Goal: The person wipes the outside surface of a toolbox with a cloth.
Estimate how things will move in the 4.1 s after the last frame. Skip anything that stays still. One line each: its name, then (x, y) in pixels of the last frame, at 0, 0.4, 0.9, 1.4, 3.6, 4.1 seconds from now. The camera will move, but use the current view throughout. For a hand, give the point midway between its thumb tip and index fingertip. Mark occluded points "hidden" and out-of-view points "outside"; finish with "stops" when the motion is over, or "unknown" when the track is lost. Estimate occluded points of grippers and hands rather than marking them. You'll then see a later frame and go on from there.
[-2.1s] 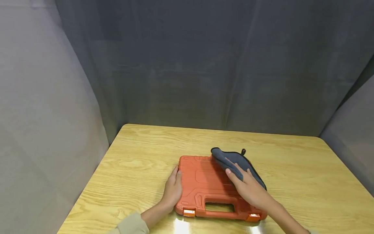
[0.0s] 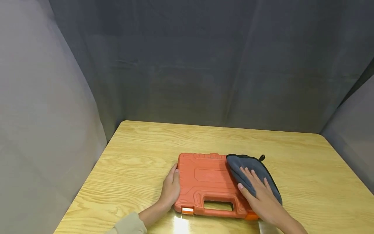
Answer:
gray and pink cleaning cloth: (253, 177) (238, 175) (186, 179) (196, 181) (198, 189) (239, 187)
right hand: (242, 173) (237, 171) (180, 177) (187, 182) (187, 187) (225, 184)

